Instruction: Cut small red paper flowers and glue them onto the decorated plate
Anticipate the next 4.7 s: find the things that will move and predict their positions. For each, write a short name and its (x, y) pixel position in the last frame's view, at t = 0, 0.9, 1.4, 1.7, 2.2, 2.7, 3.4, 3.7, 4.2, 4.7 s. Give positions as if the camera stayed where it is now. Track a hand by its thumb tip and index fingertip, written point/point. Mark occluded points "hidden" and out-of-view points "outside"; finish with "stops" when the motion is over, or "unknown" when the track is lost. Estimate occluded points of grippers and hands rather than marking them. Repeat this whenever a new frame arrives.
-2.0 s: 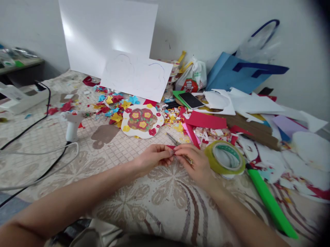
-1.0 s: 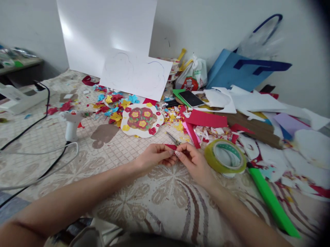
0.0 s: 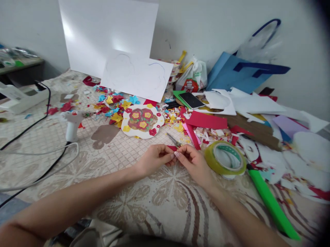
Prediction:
gold-handled scissors: (178, 144) (178, 144) (178, 144) (178, 144) (181, 142) (183, 154) (180, 157) stops
small folded red paper piece: (174, 154) (176, 154) (176, 154) (176, 153) (172, 148) (170, 142) stops
left hand: (178, 156)/(175, 159) (179, 157)/(177, 160) (179, 156)/(176, 160) (179, 156)/(175, 159) (175, 148)/(171, 151) (172, 142)/(169, 145) stops
right hand: (176, 153)/(178, 156) (178, 152)/(178, 158) (178, 154)/(178, 161) (183, 150)/(184, 155) (188, 151)/(187, 149) (179, 164)/(186, 166) (177, 167)/(185, 172) stops

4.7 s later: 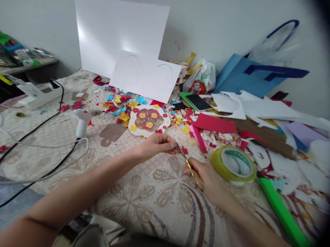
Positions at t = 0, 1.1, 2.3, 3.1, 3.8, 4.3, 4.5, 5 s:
gold-handled scissors: (186, 161) (189, 161) (210, 146) (204, 148) (194, 162) stops
small folded red paper piece: (176, 145) (175, 145) (180, 151) (175, 147) (174, 141) stops
left hand: (179, 145)/(176, 148) (178, 147)/(175, 149) (182, 154)/(179, 155) (179, 151)/(175, 152) (174, 141)/(173, 141) stops
right hand: (184, 168)/(189, 175) (189, 170)/(194, 177) (195, 156)/(195, 155) (200, 153)/(196, 159) (197, 168)/(202, 178) (193, 167)/(200, 177) stops

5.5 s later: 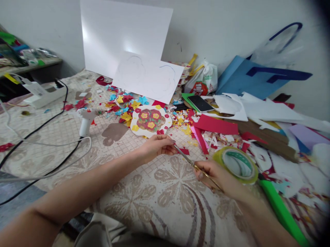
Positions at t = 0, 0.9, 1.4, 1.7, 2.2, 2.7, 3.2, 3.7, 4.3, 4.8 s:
right hand: (193, 173)/(203, 180) (188, 175)/(202, 180) (188, 171)/(201, 178) (187, 171)/(199, 177) (186, 172)/(195, 178) (190, 169)/(197, 179) (194, 168)/(196, 176) (188, 172)/(197, 177) stops

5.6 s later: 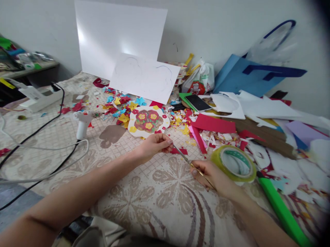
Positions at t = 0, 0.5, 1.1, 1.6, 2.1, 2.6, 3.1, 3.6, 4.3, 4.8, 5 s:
gold-handled scissors: (190, 163) (191, 163) (191, 163) (190, 163) (190, 162) (190, 163) (190, 164) (190, 164) (190, 156) (191, 145) (191, 145)
small folded red paper piece: (172, 142) (172, 142) (172, 143) (171, 142) (171, 141) (171, 142) (171, 143) (171, 143) (173, 143) (182, 155) (184, 158)
left hand: (175, 141)/(170, 144) (175, 142)/(171, 144) (174, 143)/(170, 144) (175, 143)/(170, 144) (174, 141)/(169, 143) (175, 142)/(170, 143) (175, 142)/(170, 144) (174, 143)/(170, 144) (176, 144)/(171, 144) (183, 156)/(179, 153) (183, 158)/(181, 155)
right hand: (188, 169)/(200, 178) (187, 170)/(201, 178) (186, 171)/(199, 178) (186, 170)/(198, 177) (185, 169)/(198, 176) (189, 169)/(198, 180) (187, 169)/(199, 179) (186, 170)/(195, 179) (190, 163)/(197, 164) (192, 159)/(188, 156) (187, 162)/(184, 161)

